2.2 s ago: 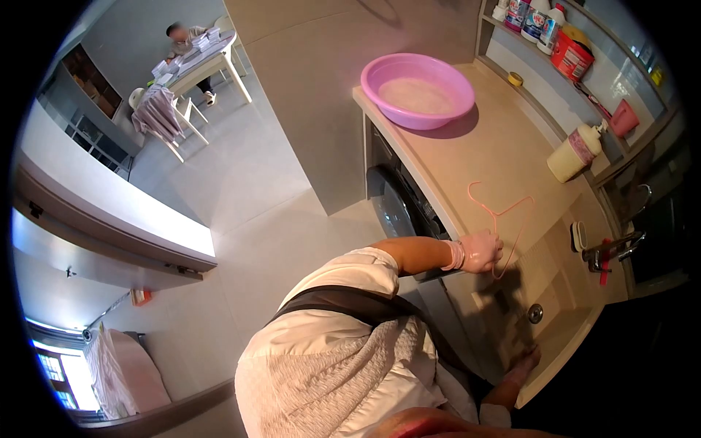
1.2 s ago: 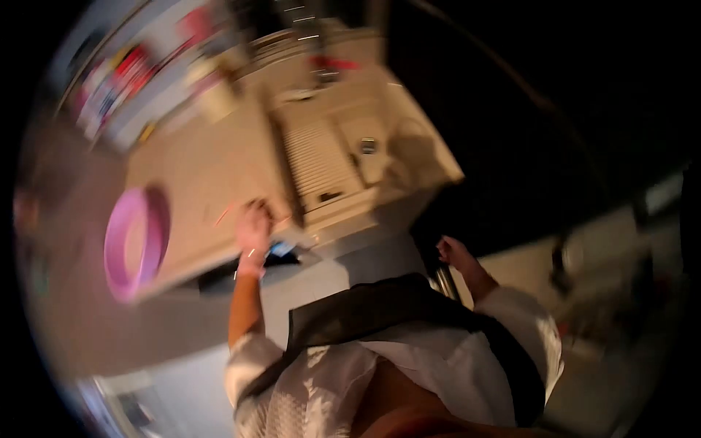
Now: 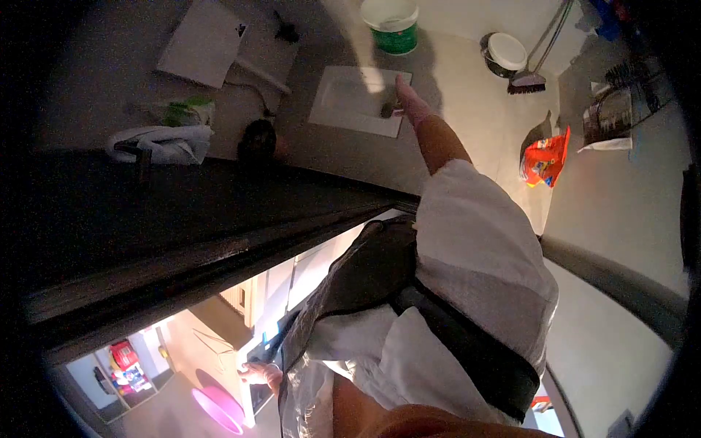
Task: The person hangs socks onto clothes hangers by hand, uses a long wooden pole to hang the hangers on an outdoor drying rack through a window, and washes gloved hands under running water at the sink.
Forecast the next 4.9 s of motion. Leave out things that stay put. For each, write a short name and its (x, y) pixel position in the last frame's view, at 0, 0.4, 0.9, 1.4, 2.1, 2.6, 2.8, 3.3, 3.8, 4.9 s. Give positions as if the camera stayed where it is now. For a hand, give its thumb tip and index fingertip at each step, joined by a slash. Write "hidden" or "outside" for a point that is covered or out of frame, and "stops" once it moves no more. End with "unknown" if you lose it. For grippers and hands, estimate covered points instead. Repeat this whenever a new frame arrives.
metal drain strainer basket: hidden hidden (238, 281) hidden hidden (195, 230) (187, 271) (193, 285) (192, 296) (237, 385)
left hand: (247, 365)/(241, 370) (287, 379)/(285, 381) (297, 388)/(299, 384) (246, 374)/(239, 372) (204, 358)/(205, 359) (212, 338)/(212, 338) (217, 344)/(217, 345) (221, 344)/(221, 344) (220, 347)/(220, 348) (244, 386)/(224, 388)
right hand: (396, 76)/(392, 90) (430, 145)/(431, 145) (330, 274)/(347, 279) (249, 273)/(254, 275) (244, 264)/(247, 257) (200, 236)/(199, 235) (191, 272)/(188, 275) (197, 286)/(196, 288) (194, 295)/(193, 298) (231, 393)/(227, 397)

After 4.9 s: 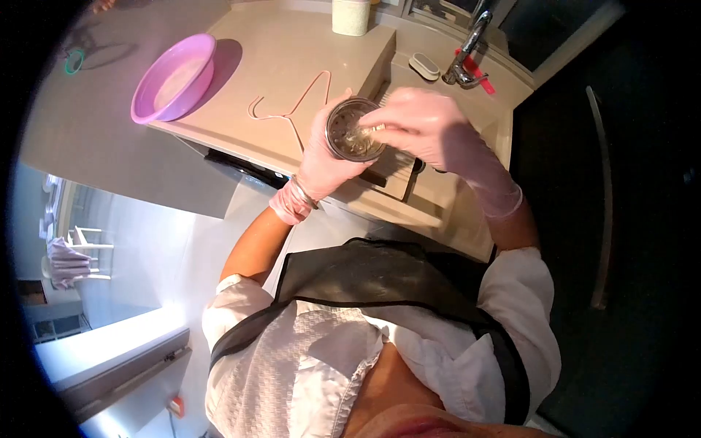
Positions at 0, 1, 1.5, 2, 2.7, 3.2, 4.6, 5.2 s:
metal drain strainer basket: (356, 130) (382, 107) (426, 160) (568, 236) (598, 251) (586, 231) (553, 132) (500, 102)
left hand: (377, 160)/(350, 95) (411, 129)/(380, 74) (452, 189)/(442, 142) (568, 255)/(573, 229) (599, 267)/(606, 245) (589, 255)/(594, 226) (565, 144)/(554, 117) (510, 107)/(493, 86)
right hand: (385, 130)/(371, 113) (413, 81)/(400, 80) (439, 162)/(436, 156) (574, 244)/(571, 241) (601, 251)/(601, 248) (590, 232)/(592, 230) (571, 120)/(566, 119) (455, 47)/(449, 46)

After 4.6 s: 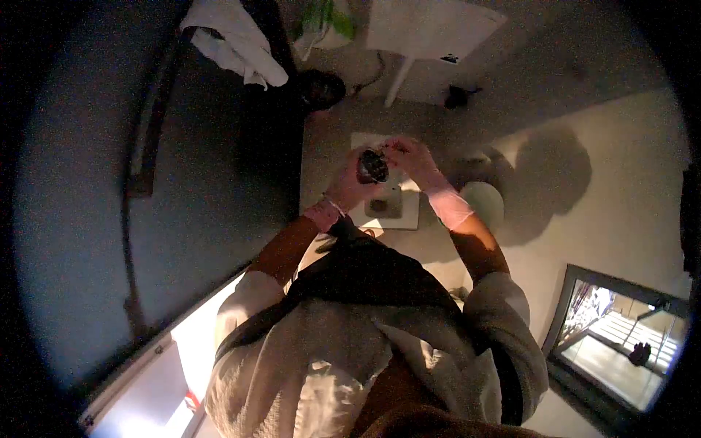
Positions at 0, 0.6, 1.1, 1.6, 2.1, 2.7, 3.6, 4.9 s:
metal drain strainer basket: (372, 166) (311, 113) (346, 98) (371, 95) (508, 229) (507, 233) (480, 226) (408, 90)
left hand: (381, 184)/(368, 147) (325, 136)/(302, 113) (356, 121)/(333, 96) (383, 120)/(352, 77) (383, 174)/(382, 164) (296, 222)/(298, 223) (288, 193)/(291, 195) (289, 78)/(292, 75)
right hand: (385, 151)/(383, 150) (337, 67)/(334, 65) (378, 100)/(374, 83) (385, 119)/(374, 104) (517, 236)/(511, 235) (510, 236)/(517, 242) (479, 245)/(482, 249) (420, 115)/(419, 122)

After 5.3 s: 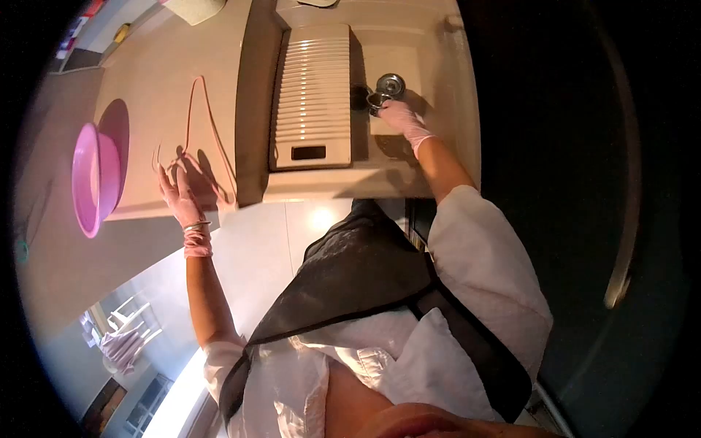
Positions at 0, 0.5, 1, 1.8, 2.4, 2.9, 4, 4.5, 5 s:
metal drain strainer basket: (378, 103) (383, 135) stops
round metal drain cover: (391, 87) (391, 87) (415, 95) (370, 72) (353, 97) (337, 77) stops
chrome faucet lever handle: (437, 37) (437, 37) (437, 37) (437, 37) (437, 37) (437, 37) (437, 37) outside (427, 2)
left hand: (181, 170)/(164, 164) (188, 226)/(176, 216) (189, 232)/(175, 223) (214, 239)/(195, 232) (227, 229)/(209, 221) (220, 206)/(200, 193) (300, 48)/(338, 47) (345, 54)/(369, 56) (341, 60)/(361, 55)
right hand: (383, 111)/(384, 109) (383, 155)/(385, 147) (410, 136)/(416, 118) (375, 91)/(391, 70) (351, 124)/(349, 115) (376, 147)/(396, 135) (362, 138)/(370, 145) (429, 3)/(432, 3) (429, 18)/(433, 14)

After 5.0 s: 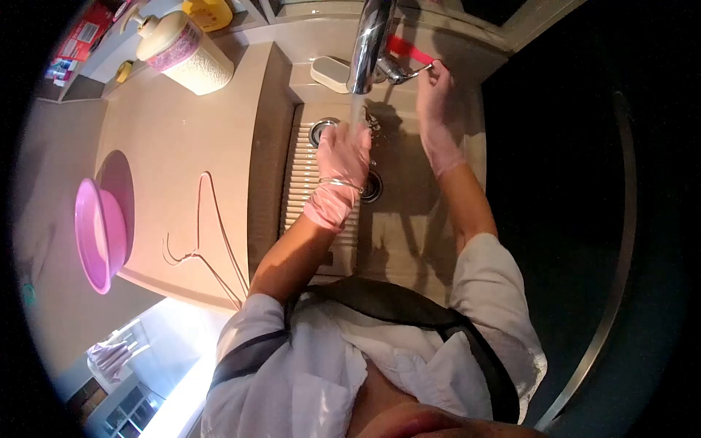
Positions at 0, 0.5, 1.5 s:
left hand: (328, 127)/(348, 119) (326, 159)/(320, 140) (368, 156)/(366, 144)
right hand: (418, 72)/(424, 68) (345, 152)/(328, 147) (412, 62)/(409, 56)

